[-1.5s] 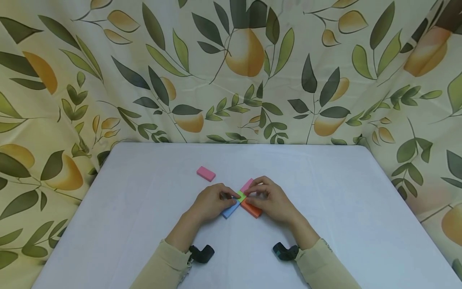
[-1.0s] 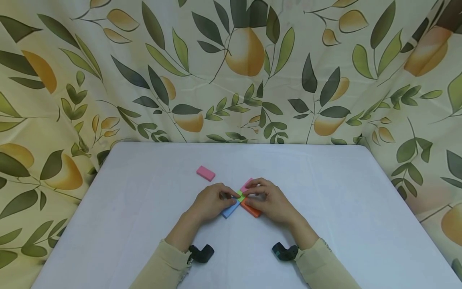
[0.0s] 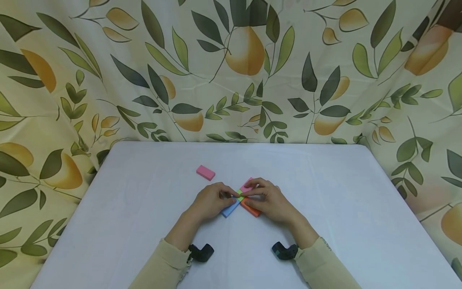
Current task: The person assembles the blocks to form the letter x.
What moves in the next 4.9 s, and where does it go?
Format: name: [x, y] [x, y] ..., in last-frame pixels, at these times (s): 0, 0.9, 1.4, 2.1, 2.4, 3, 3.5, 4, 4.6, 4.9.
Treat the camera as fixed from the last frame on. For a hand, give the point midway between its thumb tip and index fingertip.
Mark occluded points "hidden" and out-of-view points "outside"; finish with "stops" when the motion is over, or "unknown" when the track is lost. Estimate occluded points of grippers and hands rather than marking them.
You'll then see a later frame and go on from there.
left hand: [245, 199] [244, 198] [245, 198] [245, 197] [244, 194] [241, 192] [239, 188] [231, 182] [221, 175] [219, 173]

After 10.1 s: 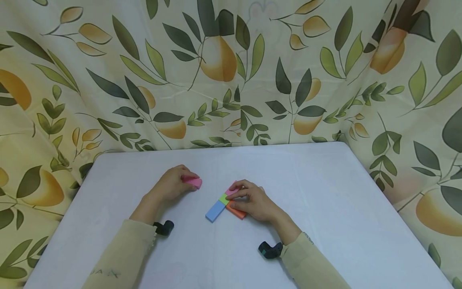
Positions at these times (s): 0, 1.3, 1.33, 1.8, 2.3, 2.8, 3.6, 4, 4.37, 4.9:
pink rectangular block: [193, 182] [197, 183] [198, 183] [199, 183] [201, 183] [202, 183] [205, 184] [207, 185] [208, 187] [210, 189]
left hand: [206, 183] [210, 183] [210, 183] [212, 184] [214, 184] [215, 184] [218, 185] [221, 187] [222, 188] [223, 190]

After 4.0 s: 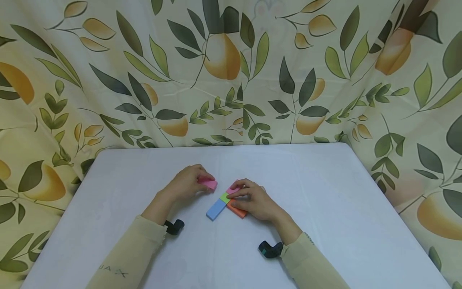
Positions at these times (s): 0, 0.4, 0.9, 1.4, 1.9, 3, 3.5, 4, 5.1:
pink rectangular block: [209, 184] [210, 185] [211, 188] [213, 189] [214, 191] [216, 191] [216, 191] [216, 191] hidden
left hand: [222, 185] [224, 187] [224, 189] stops

